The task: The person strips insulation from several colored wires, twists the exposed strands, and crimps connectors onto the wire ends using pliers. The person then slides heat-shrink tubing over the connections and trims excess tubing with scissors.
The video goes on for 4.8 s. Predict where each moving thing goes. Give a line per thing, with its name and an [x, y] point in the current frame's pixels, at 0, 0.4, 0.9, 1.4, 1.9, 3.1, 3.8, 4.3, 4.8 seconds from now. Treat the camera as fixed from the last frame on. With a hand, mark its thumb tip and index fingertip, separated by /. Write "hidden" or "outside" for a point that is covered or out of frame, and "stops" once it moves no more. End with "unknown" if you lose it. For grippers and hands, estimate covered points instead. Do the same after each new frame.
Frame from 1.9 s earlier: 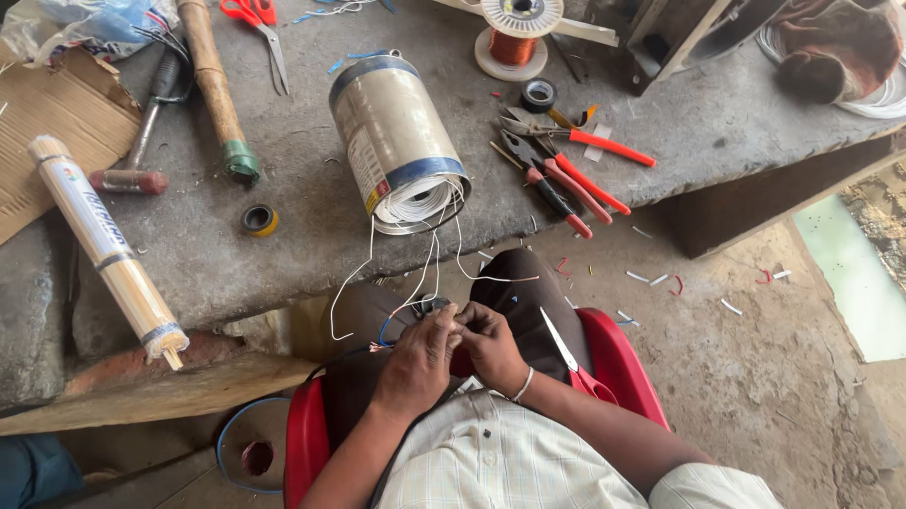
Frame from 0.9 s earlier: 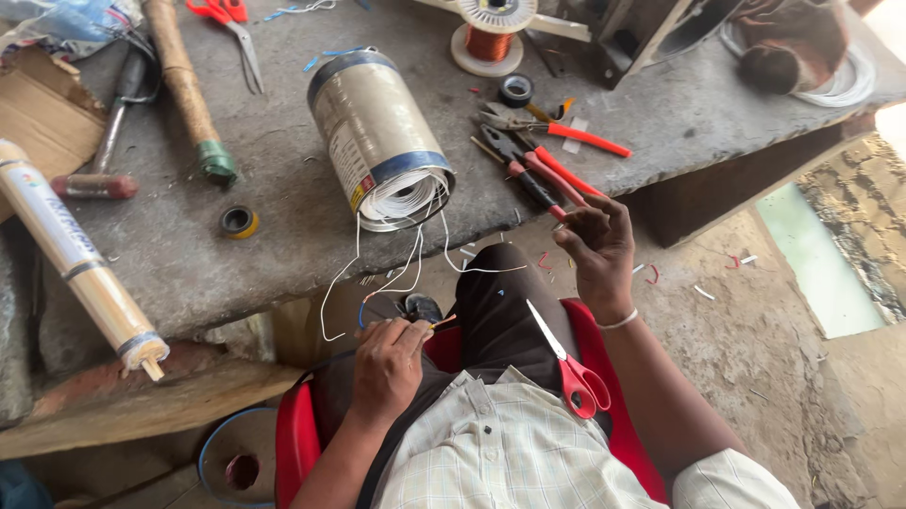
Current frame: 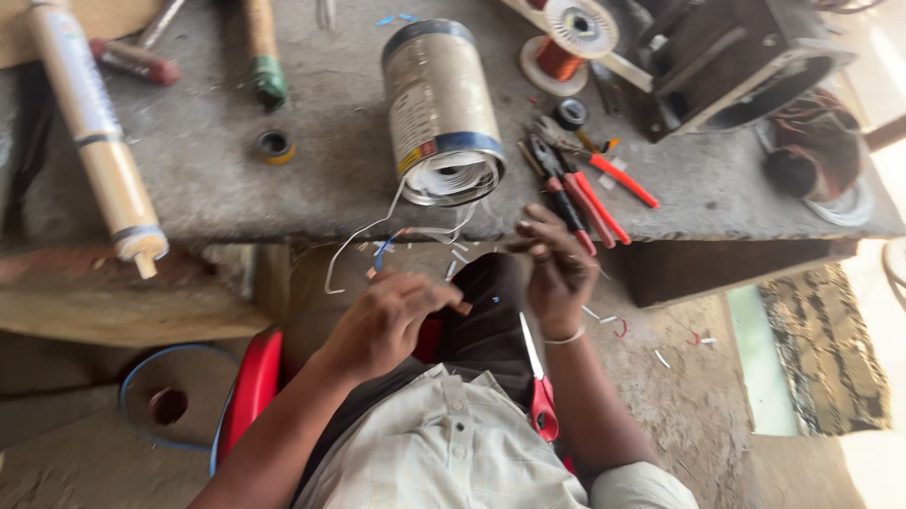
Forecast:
blue cable with colored inner wires: [362, 294] [353, 303] [345, 310] [349, 310] stops
white lead wire: [474, 215] [488, 219] [481, 231] [483, 229] [487, 229] [490, 230] stops
left hand: [428, 303]/[456, 295] [449, 252]/[448, 235] [448, 252]/[451, 247] [455, 256]/[453, 257] [461, 269]/[457, 260] [458, 273]/[456, 265] [463, 283]/[464, 275] [458, 277]/[459, 270] [455, 275]/[454, 269]
right hand: [529, 245]/[532, 220] [474, 251]/[472, 236] [469, 261]/[464, 252] [468, 265]/[462, 257] [469, 263]/[465, 266] [473, 278]/[467, 259] [469, 270]/[468, 271] [479, 285]/[465, 262] [470, 287]/[469, 263]

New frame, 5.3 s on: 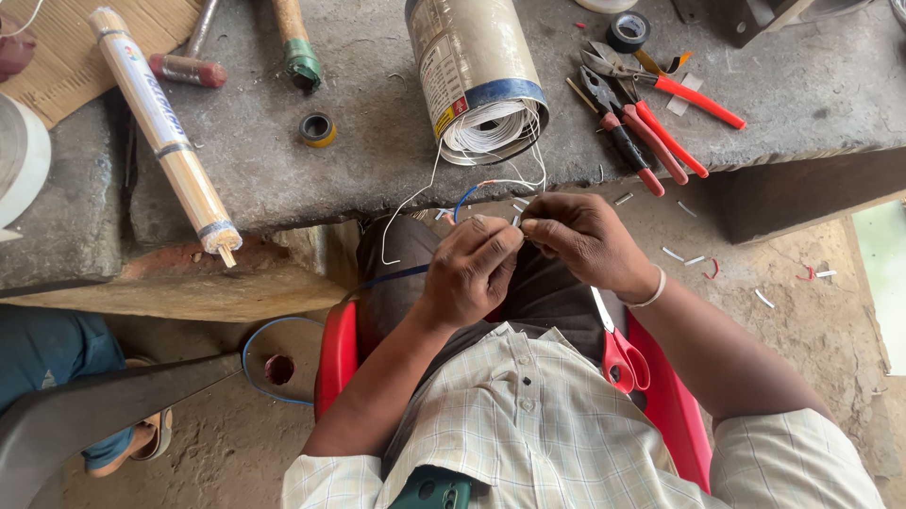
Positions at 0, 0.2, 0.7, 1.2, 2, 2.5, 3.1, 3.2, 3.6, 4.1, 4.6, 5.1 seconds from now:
combination pliers with black and pink handles: [621, 120] [621, 120] [621, 120] [621, 120] [621, 120] [621, 120] [621, 120] [621, 120] [621, 120] [621, 120] [629, 111] [617, 272]
blue cable with colored inner wires: [422, 269] [417, 269] [415, 268] [412, 272] [416, 269] [413, 273] [421, 268] [423, 266] [428, 265] [420, 264] [427, 263] [443, 251]
white lead wire: [544, 184] [546, 185] [539, 187] [547, 186] [542, 183] [548, 189] [553, 189] [546, 192] [545, 194] [537, 204] [539, 205] [547, 200]
left hand: [517, 240]/[516, 231] [511, 233]/[509, 224] [514, 240]/[513, 230] [506, 235]/[503, 227] [511, 240]/[510, 231] [507, 233]/[507, 224] [511, 238]/[510, 224] [512, 243]/[514, 227] [519, 252]/[523, 237] [510, 247]/[509, 235] [514, 249]/[520, 232] [531, 264]/[528, 242]
right hand: [527, 228]/[522, 226] [529, 229]/[528, 210] [522, 245]/[512, 232] [520, 234]/[521, 222] [525, 243]/[519, 228] [526, 236]/[521, 223] [535, 239]/[525, 224] [531, 242]/[526, 228] [535, 257]/[533, 237] [561, 222]/[565, 178] [638, 172]/[651, 127] [583, 296]/[577, 288]

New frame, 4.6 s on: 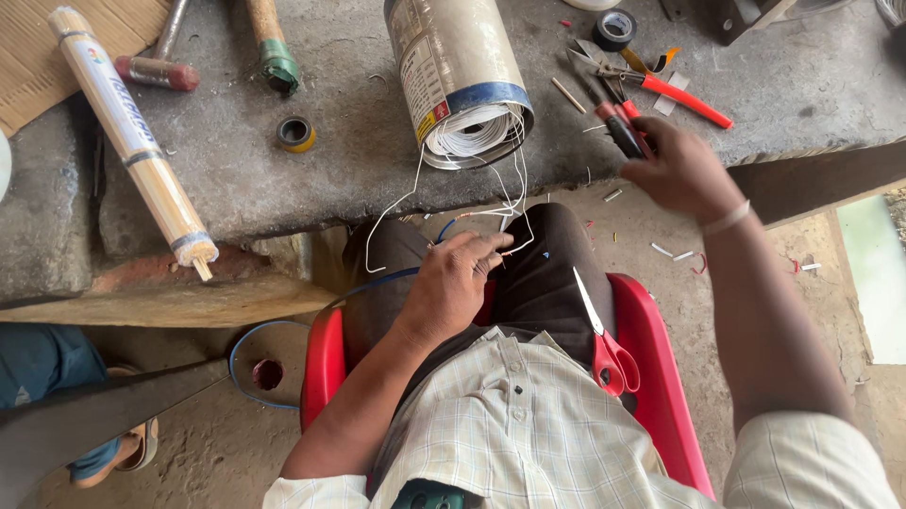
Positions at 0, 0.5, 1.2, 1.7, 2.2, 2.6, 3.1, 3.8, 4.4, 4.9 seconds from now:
combination pliers with black and pink handles: [616, 112] [606, 277] [608, 211] [539, 292] [520, 280] [547, 292] [545, 306] [516, 275] [568, 299] [529, 283]
blue cable with colored inner wires: [412, 271] [428, 258] [428, 263] [403, 276] [405, 286] [423, 254] [418, 263] [400, 282] [426, 259] [408, 275]
white lead wire: [525, 211] [533, 205] [544, 200] [537, 203] [537, 205] [524, 204] [529, 205] [533, 205] stops
left hand: [501, 256]/[507, 238] [518, 270]/[515, 248] [509, 264]/[513, 244] [501, 246]/[501, 243] [501, 251]/[500, 251] [496, 258]/[502, 244] [508, 254]/[503, 246] [494, 246]/[495, 255] [506, 265]/[512, 249] [502, 253]/[504, 253]
right hand: [626, 173]/[638, 127] [572, 300]/[566, 292] [550, 246]/[562, 229] [532, 315]/[528, 283] [504, 290]/[510, 260] [552, 338]/[540, 309] [545, 340]/[543, 293] [502, 290]/[505, 253] [576, 346]/[570, 310] [514, 307]/[518, 270]

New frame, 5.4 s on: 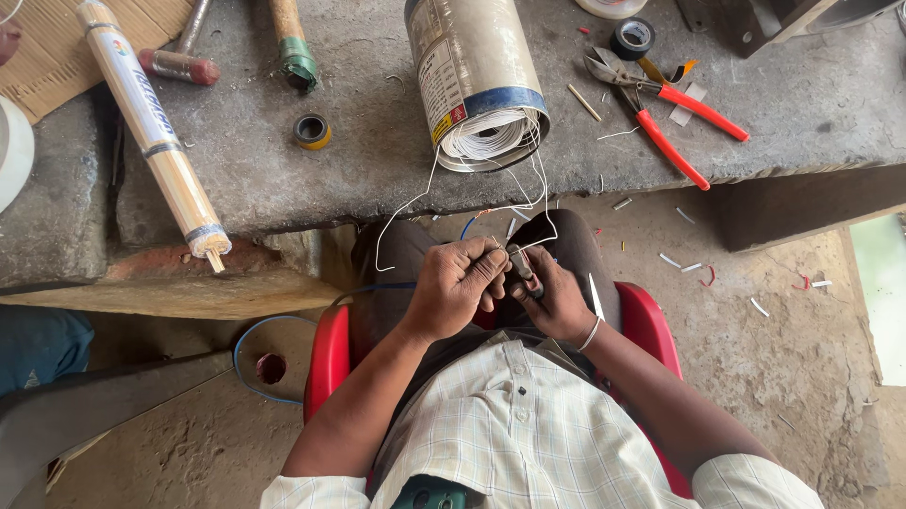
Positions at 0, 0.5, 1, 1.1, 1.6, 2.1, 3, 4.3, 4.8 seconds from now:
combination pliers with black and pink handles: [528, 279] [556, 311] [547, 293] [540, 285] [536, 285] [553, 283] stops
blue cable with colored inner wires: [409, 286] [435, 252] [420, 273] [415, 278] [410, 257] [388, 278] [426, 275] stops
left hand: [502, 252]/[509, 266] [506, 272]/[513, 257] [514, 256]/[512, 253] [508, 251]/[512, 256] [498, 252]/[496, 247] [510, 264]/[506, 260] [521, 269]/[512, 266] [528, 288]/[530, 274] [533, 274]/[524, 268]
right hand: [510, 286]/[516, 242] [556, 349]/[552, 329] [540, 322]/[540, 269] [529, 307]/[532, 253] [533, 320]/[535, 293] [548, 303]/[549, 267] stops

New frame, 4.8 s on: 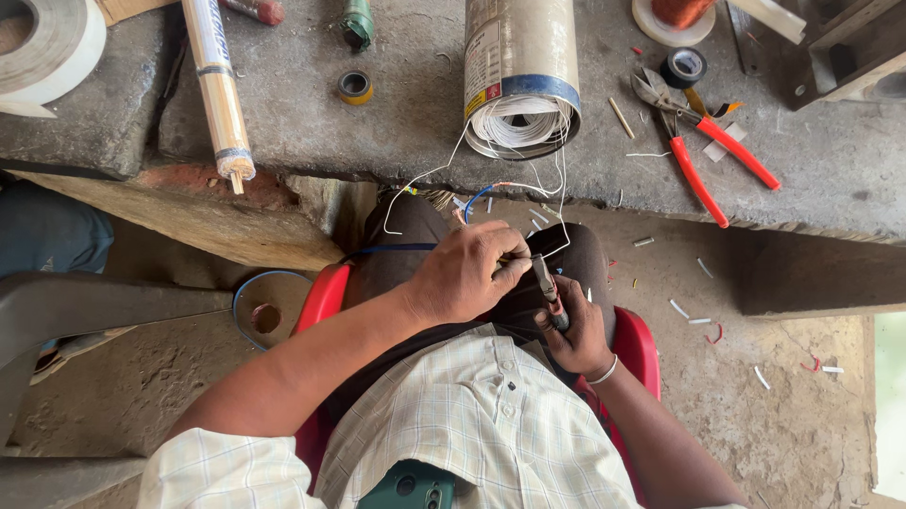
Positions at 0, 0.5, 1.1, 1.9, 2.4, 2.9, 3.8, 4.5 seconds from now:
blue cable with colored inner wires: [426, 246] [427, 247] [382, 252] [385, 251] [406, 249] [373, 256] [417, 250] [412, 253]
left hand: [528, 268]/[521, 261] [519, 270]/[516, 261] [519, 265]/[512, 268] [514, 266]/[512, 260] [515, 271]/[511, 262] [519, 260]/[514, 255] [508, 265]/[506, 252] [505, 265]/[507, 248]

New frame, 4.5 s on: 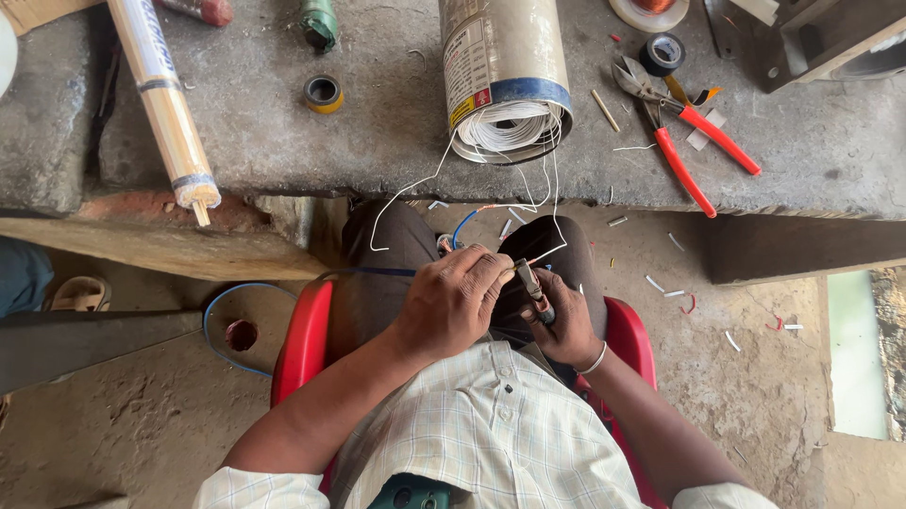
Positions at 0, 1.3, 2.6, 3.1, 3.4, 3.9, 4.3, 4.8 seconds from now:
combination pliers with black and pink handles: [537, 296] [549, 338] [554, 324] [552, 320] [553, 320] [556, 318] [542, 311] [533, 295]
blue cable with colored inner wires: [408, 273] [428, 264] hidden [415, 272] [414, 272] [416, 274] [411, 276] [401, 278]
left hand: [507, 277]/[507, 260] [519, 283]/[516, 275] [509, 291]/[510, 281] [512, 289]/[509, 281] [513, 290]/[511, 280] [514, 293]/[513, 281] [507, 281]/[507, 278] [501, 281]/[499, 279]
right hand: [519, 306]/[530, 268] [544, 372]/[556, 316] [543, 346]/[558, 292] [549, 344]/[562, 283] [556, 343]/[566, 282] [566, 339]/[564, 284] [535, 325]/[547, 273] [530, 299]/[538, 254]

